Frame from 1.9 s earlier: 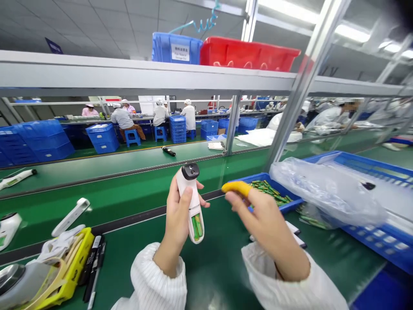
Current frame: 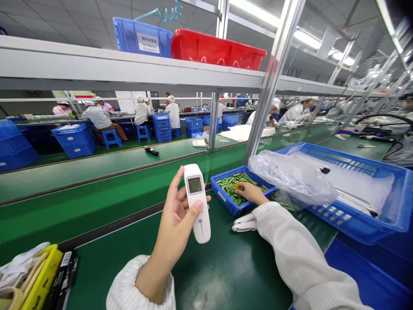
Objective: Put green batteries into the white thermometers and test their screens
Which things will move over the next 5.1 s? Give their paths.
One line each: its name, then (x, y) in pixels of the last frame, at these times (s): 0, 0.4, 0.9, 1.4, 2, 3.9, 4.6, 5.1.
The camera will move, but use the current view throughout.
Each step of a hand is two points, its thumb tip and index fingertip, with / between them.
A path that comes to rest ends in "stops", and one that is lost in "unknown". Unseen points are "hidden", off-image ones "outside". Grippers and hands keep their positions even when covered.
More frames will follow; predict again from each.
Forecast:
white infrared thermometer: (197, 203) (195, 205) (178, 207) (169, 209) (164, 208) (116, 305) outside outside
left hand: (204, 198)/(181, 168) (200, 199)/(177, 166) (180, 198)/(160, 163) (174, 201)/(150, 163) (169, 200)/(144, 163) (110, 277)/(151, 248) outside outside
right hand: (235, 190)/(239, 192) (236, 190)/(239, 190) (236, 190)/(239, 192) (237, 189)/(240, 192) (237, 189)/(240, 192) (229, 181)/(228, 182) outside unknown

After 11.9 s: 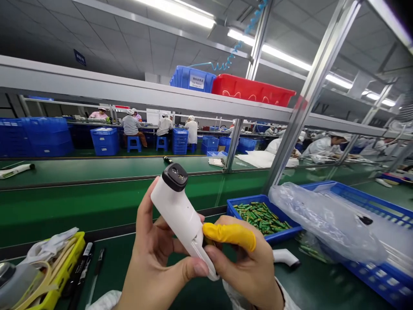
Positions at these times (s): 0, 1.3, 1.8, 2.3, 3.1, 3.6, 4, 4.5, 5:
white infrared thermometer: (183, 220) hidden hidden (171, 217) (178, 221) (170, 208) (168, 205) (172, 203) (180, 207)
green battery: hidden hidden hidden hidden hidden (207, 229) (202, 230) (200, 231) (197, 232)
green battery: hidden hidden hidden hidden hidden (227, 231) (205, 221) (202, 224) (200, 227)
right hand: (205, 246)/(206, 238) (233, 234)/(237, 224) (291, 200)/(290, 198) (242, 207)/(244, 207) (207, 248)/(205, 234) (240, 233)/(227, 228) (216, 239)/(210, 233) (202, 242)/(206, 230) (197, 239)/(205, 230)

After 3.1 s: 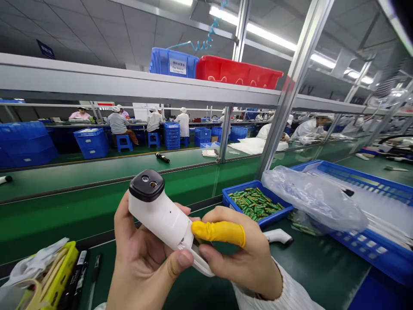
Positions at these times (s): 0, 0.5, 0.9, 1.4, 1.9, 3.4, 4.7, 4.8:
white infrared thermometer: (168, 220) (160, 207) (156, 204) (161, 202) (171, 205) (184, 249) stops
white infrared thermometer: (276, 236) (276, 236) (276, 236) (276, 236) (276, 236) hidden (204, 195) (195, 196)
green battery: hidden (217, 226) (194, 218) (193, 220) (192, 222) hidden hidden hidden
left hand: (185, 234)/(142, 189) (175, 220)/(144, 188) (178, 215)/(142, 189) (179, 216)/(148, 188) (182, 209)/(170, 192) (268, 250)/(273, 241) (190, 206)/(167, 177) (192, 209)/(165, 177)
right hand: (199, 245)/(195, 232) (231, 226)/(217, 223) (206, 237)/(201, 230) (193, 240)/(199, 226) (190, 235)/(199, 224) (247, 205)/(248, 204) (207, 210)/(205, 206) (200, 215)/(200, 202)

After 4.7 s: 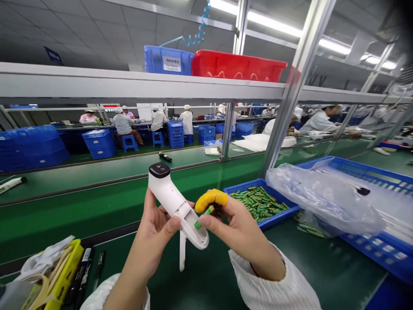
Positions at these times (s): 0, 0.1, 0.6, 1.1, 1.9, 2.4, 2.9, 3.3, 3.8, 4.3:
white infrared thermometer: (183, 250) (183, 250) (183, 250) (183, 250) (183, 250) (183, 250) (180, 230) (178, 214) (164, 214) (166, 216)
white infrared thermometer: (176, 205) (174, 206) (145, 201) (155, 202) (148, 202) (175, 201) (196, 183) (208, 185) (199, 198) (198, 206)
green battery: (204, 218) (198, 216) (191, 217) (181, 219) (179, 218) (193, 218) (211, 196) hidden hidden hidden
green battery: hidden hidden hidden (201, 222) (179, 227) (190, 222) (209, 200) hidden hidden hidden
left hand: (180, 209)/(161, 179) (182, 213)/(159, 179) (159, 210)/(138, 180) (168, 214)/(146, 183) (166, 217)/(144, 186) (180, 210)/(165, 181) unknown
right hand: (198, 214)/(197, 209) (192, 218)/(192, 205) (182, 232)/(172, 223) (209, 214)/(196, 221) (181, 240)/(185, 220) (173, 229)/(177, 196) (197, 196)/(198, 177) (215, 180)/(202, 187) (198, 199)/(193, 188) (193, 205)/(190, 192)

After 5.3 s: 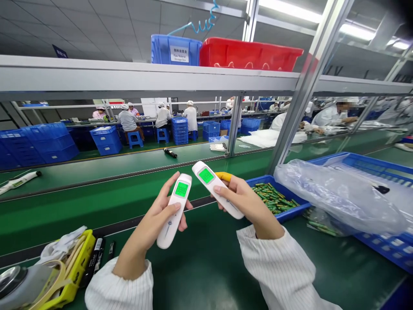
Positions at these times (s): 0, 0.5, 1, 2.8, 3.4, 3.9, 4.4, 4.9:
white infrared thermometer: (174, 210) (169, 220) (174, 208) (183, 212) (179, 211) (158, 207) (150, 208) (153, 208)
white infrared thermometer: (218, 189) (223, 206) (205, 193) (213, 201) (209, 201) (188, 198) (180, 198) (182, 200)
left hand: (183, 200)/(177, 175) (180, 207)/(180, 194) (186, 212)/(153, 167) (182, 215)/(161, 174) (183, 211)/(155, 174) (187, 205)/(131, 172) (176, 205)/(124, 174) (178, 203)/(130, 174)
right hand: (209, 185)/(207, 179) (213, 198)/(214, 199) (202, 204)/(196, 175) (209, 208)/(199, 184) (208, 202)/(197, 200) (193, 214)/(182, 201) (179, 232)/(184, 235) (175, 228)/(173, 235)

